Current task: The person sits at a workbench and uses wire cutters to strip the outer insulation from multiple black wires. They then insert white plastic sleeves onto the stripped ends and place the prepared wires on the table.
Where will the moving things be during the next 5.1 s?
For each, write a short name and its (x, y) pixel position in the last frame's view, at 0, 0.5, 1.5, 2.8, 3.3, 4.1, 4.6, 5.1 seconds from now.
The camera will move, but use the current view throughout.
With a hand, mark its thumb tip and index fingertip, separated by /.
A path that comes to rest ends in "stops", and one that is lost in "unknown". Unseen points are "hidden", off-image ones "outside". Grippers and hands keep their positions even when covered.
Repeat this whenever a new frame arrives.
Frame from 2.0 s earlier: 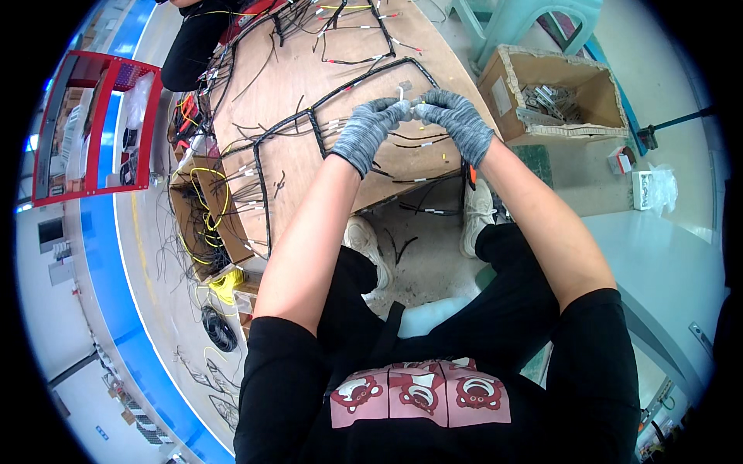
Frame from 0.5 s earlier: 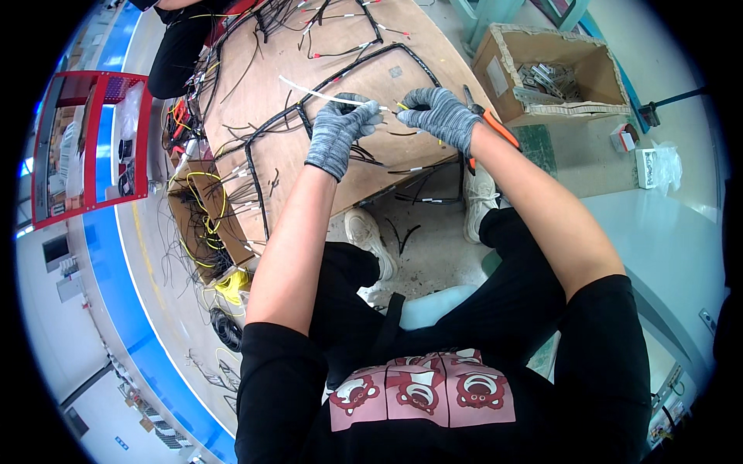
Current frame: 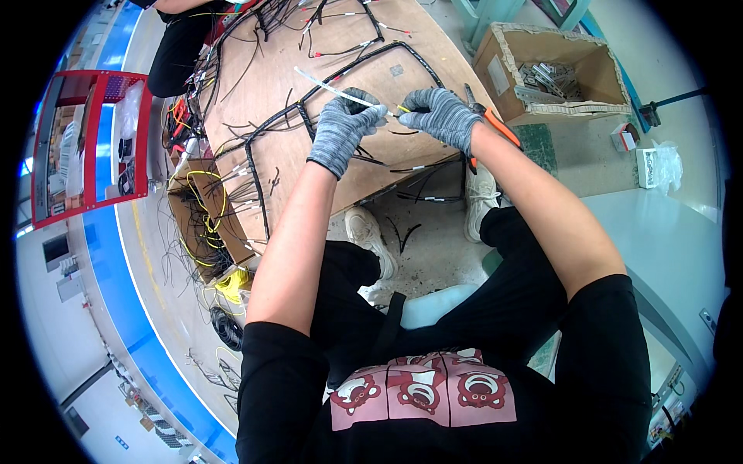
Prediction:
white plastic sleeve tube: (337, 92) (344, 92) (371, 93) (267, 144) (332, 204) (344, 187) (355, 180) (353, 176)
left hand: (385, 108)/(378, 108) (385, 106)/(385, 107) (397, 108)/(396, 104) (326, 141)/(322, 134) (373, 192)/(372, 181) (383, 175)/(385, 167) (393, 173)/(393, 165) (383, 167)/(384, 164)
right hand: (403, 119)/(405, 114) (401, 117)/(403, 112) (404, 116)/(406, 106) (429, 110)/(425, 101) (414, 172)/(407, 161) (411, 165)/(409, 160) stops

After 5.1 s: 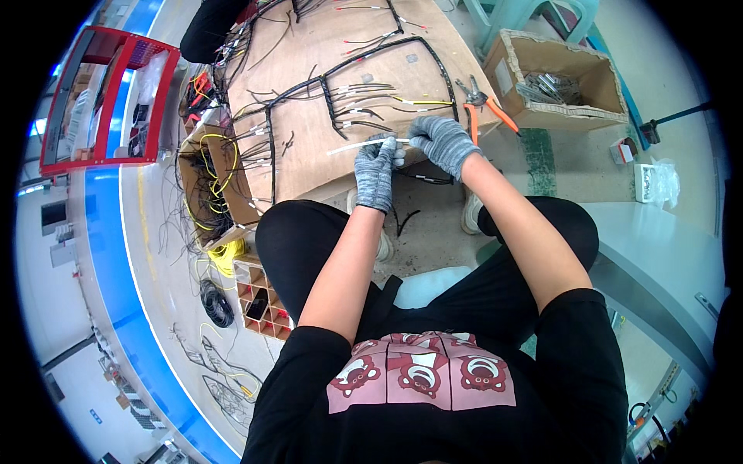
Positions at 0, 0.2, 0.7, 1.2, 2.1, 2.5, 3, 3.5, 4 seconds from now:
white plastic sleeve tube: (362, 144) (364, 140) (378, 141) (376, 133) (357, 195) (364, 169) (364, 167) (361, 162) (368, 155)
left hand: (391, 139)/(392, 137) (392, 137)/(395, 137) (396, 141)/(394, 133) (411, 134)/(412, 131) (382, 183)/(382, 177) (395, 161)/(397, 156) (395, 158)/(397, 153) (396, 154)/(397, 149) (392, 152)/(394, 150)
right hand: (415, 138)/(413, 134) (411, 141)/(410, 134) (419, 130)/(416, 123) (429, 134)/(427, 122) (426, 158)/(424, 155) (420, 154)/(420, 146) stops

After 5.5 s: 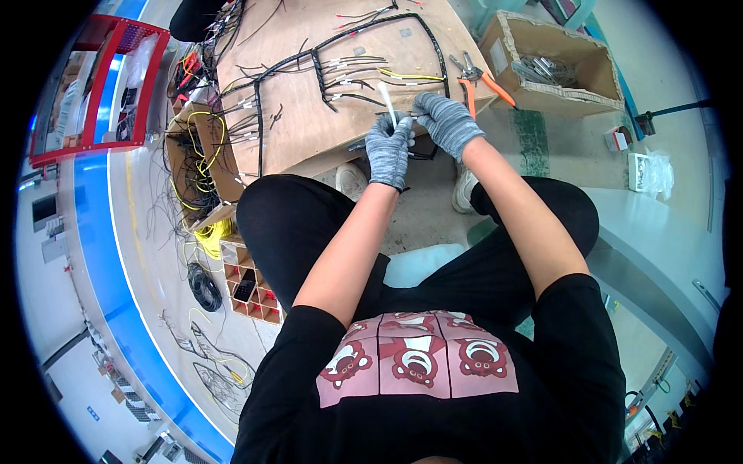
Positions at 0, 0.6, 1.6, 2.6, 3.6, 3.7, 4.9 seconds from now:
white plastic sleeve tube: (389, 107) (413, 95) (386, 139) (348, 163) (340, 153) stops
left hand: (405, 118)/(404, 115) (380, 135)/(383, 128) (384, 150)/(393, 153) (373, 164)/(372, 158) (363, 151)/(368, 148) stops
right hand: (423, 113)/(419, 101) (423, 114)/(419, 106) (398, 136)/(388, 128) (407, 153)/(408, 151) (393, 157)/(397, 153) (392, 157)/(397, 153) (392, 150)/(391, 143)

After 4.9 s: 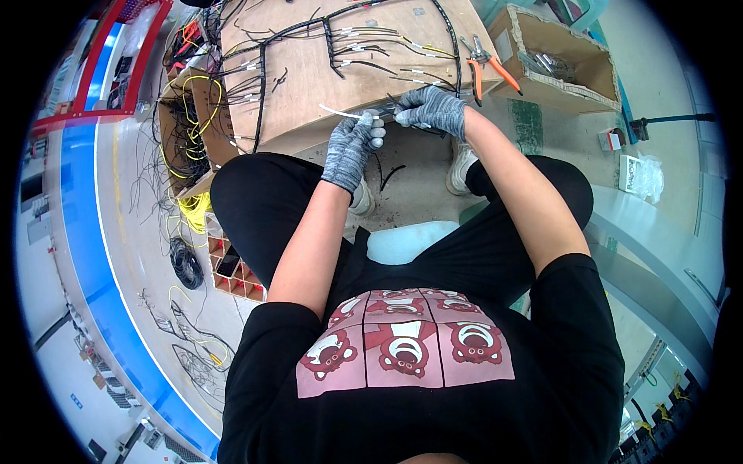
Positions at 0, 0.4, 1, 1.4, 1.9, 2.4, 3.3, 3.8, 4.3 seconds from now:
right hand: (398, 119)/(396, 114) (396, 125)/(397, 121) (395, 126)/(398, 120) (394, 127)/(397, 122) (395, 127)/(397, 122) (394, 126)/(395, 119) (402, 114)/(398, 117) (411, 121)/(404, 117) (413, 121)/(404, 119)

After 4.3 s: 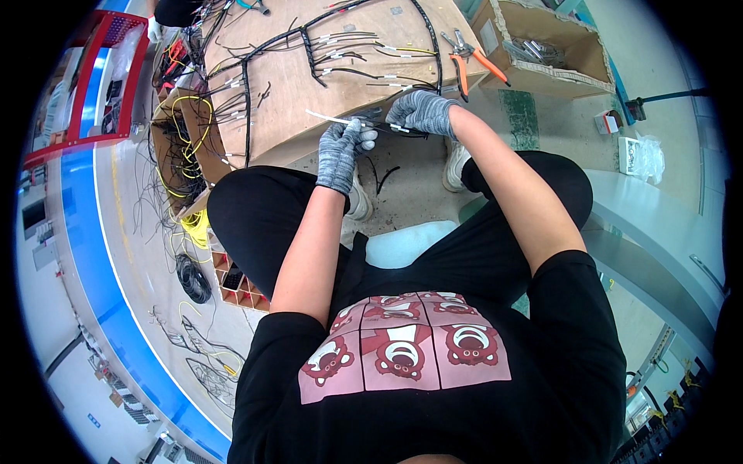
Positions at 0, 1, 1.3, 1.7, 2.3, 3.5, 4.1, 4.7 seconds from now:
white plastic sleeve tube: (331, 118) (333, 119) (336, 119) (327, 118) (370, 137) (334, 105) stops
left hand: (356, 119)/(361, 121) (358, 120)/(364, 121) (360, 121)/(368, 122) (343, 120)/(354, 117) (364, 151)/(369, 157) (355, 114)/(358, 113) stops
right hand: (400, 123)/(391, 121) (394, 121)/(383, 117) (381, 132)/(378, 124) (380, 130)/(379, 123) (379, 122)/(379, 115) stops

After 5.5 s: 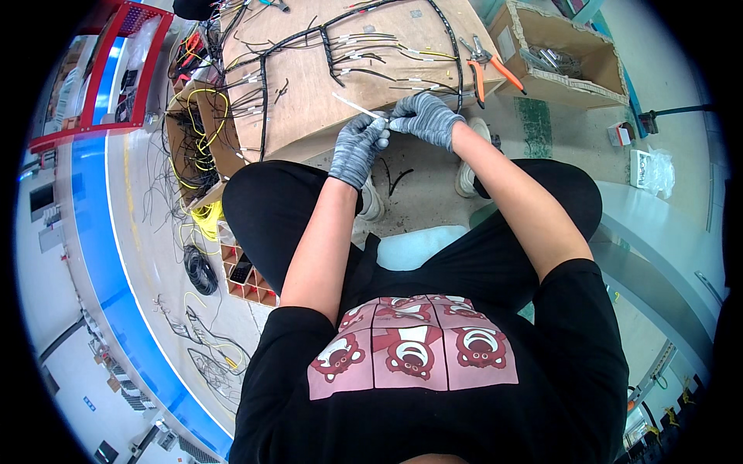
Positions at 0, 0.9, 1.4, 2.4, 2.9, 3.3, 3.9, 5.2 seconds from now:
white plastic sleeve tube: (358, 108) (320, 118) (377, 105) (397, 103) (377, 105) (268, 155) (196, 205) (210, 126)
black wire harness: (355, 9) (354, 10) (352, 13) (344, 17) (342, 17) (316, 28) (323, 22) (318, 18)
left hand: (382, 121)/(385, 117) (348, 107)/(350, 110) (394, 116)/(395, 113) (411, 119)/(410, 115) (392, 110)/(388, 106) (281, 162)/(287, 151) (207, 189)/(208, 184) (219, 115)/(223, 108)
right hand: (394, 126)/(396, 118) (393, 125)/(396, 122) (403, 125)/(403, 118) (419, 127)/(421, 118) (437, 126)/(437, 116) (402, 100)/(402, 95) (260, 83)/(261, 79) (240, 96)/(240, 95)

